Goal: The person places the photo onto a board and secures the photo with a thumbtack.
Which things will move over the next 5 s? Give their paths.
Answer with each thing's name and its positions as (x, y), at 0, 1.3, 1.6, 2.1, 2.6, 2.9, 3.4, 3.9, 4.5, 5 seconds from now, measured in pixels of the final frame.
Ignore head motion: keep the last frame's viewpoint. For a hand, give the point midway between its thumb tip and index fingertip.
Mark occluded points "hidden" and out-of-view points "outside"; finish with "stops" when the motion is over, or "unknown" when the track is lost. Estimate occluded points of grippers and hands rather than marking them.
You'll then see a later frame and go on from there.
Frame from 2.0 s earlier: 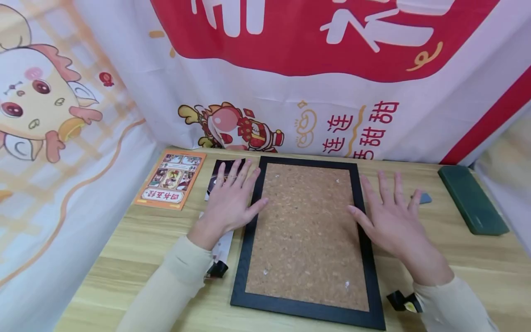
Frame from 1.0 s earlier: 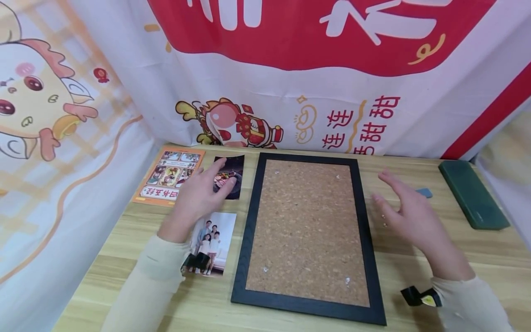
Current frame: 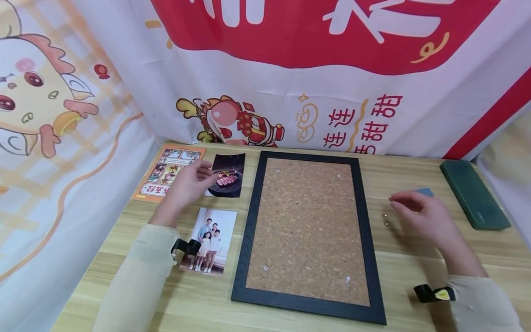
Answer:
dark photo of a steak dish: (226, 176) (226, 176) (225, 174) (223, 174) (237, 171) (255, 176) (282, 175) (301, 180) (306, 184) (308, 184)
small metal thumbtack: (385, 215) (385, 215) (383, 215) (381, 214) (383, 213) (386, 211) (379, 205) (373, 203) (362, 202) (349, 188)
left hand: (211, 171) (211, 187) (208, 184) (205, 173) (215, 172) (230, 176) (257, 179) (277, 183) (286, 185) (287, 184)
right hand: (385, 200) (382, 212) (379, 212) (378, 211) (378, 212) (381, 209) (376, 202) (370, 201) (360, 200) (344, 189)

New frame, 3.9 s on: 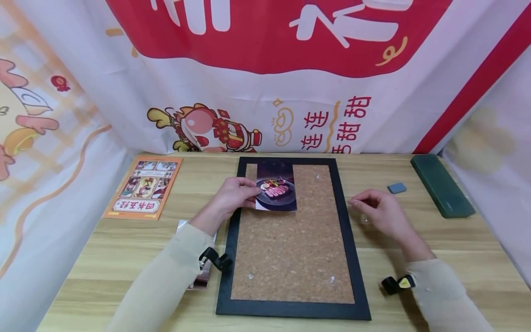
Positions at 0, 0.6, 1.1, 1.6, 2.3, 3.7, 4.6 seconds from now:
dark photo of a steak dish: (275, 186) (284, 189) stops
small metal thumbtack: (350, 202) (341, 202) (327, 189) (304, 177) (287, 168) stops
right hand: (348, 200) (338, 199) (323, 190) (301, 177) (284, 166) stops

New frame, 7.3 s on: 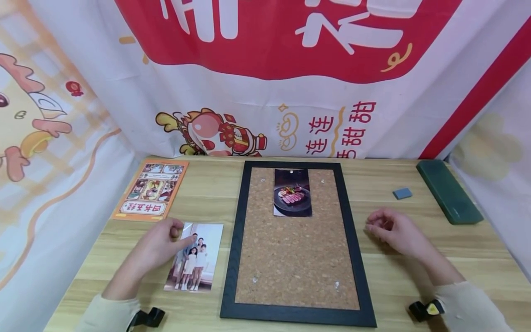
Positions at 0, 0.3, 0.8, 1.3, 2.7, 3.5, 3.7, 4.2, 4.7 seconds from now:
family portrait photo: (195, 256) (194, 257) (195, 257) (201, 258) (214, 237) (258, 245) (268, 248) (288, 251) (292, 255)
small metal thumbtack: (368, 228) (367, 228) (367, 227) (368, 228) (358, 221) (335, 220) (331, 220) (316, 221) (298, 224)
left hand: (186, 232) (187, 234) (185, 238) (183, 238) (190, 218) (236, 224) (246, 226) (264, 230) (270, 236)
right hand: (362, 223) (360, 225) (363, 225) (365, 227) (355, 220) (331, 220) (327, 220) (312, 220) (295, 224)

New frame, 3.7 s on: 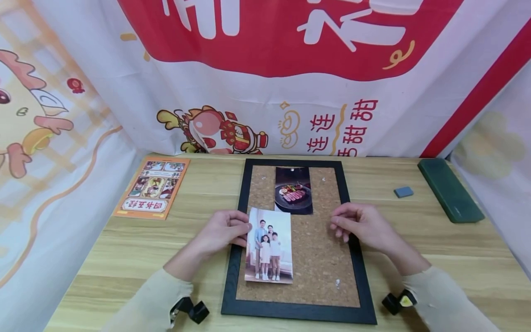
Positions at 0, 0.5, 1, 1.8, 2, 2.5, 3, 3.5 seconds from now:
family portrait photo: (269, 245) (289, 248) (293, 253) stops
small metal thumbtack: (332, 219) (317, 219) (299, 222) (290, 221) stops
left hand: (247, 224) (265, 228) (270, 234) stops
right hand: (328, 218) (313, 218) (296, 222) (287, 222) (286, 222) (287, 222) (287, 221) (292, 220)

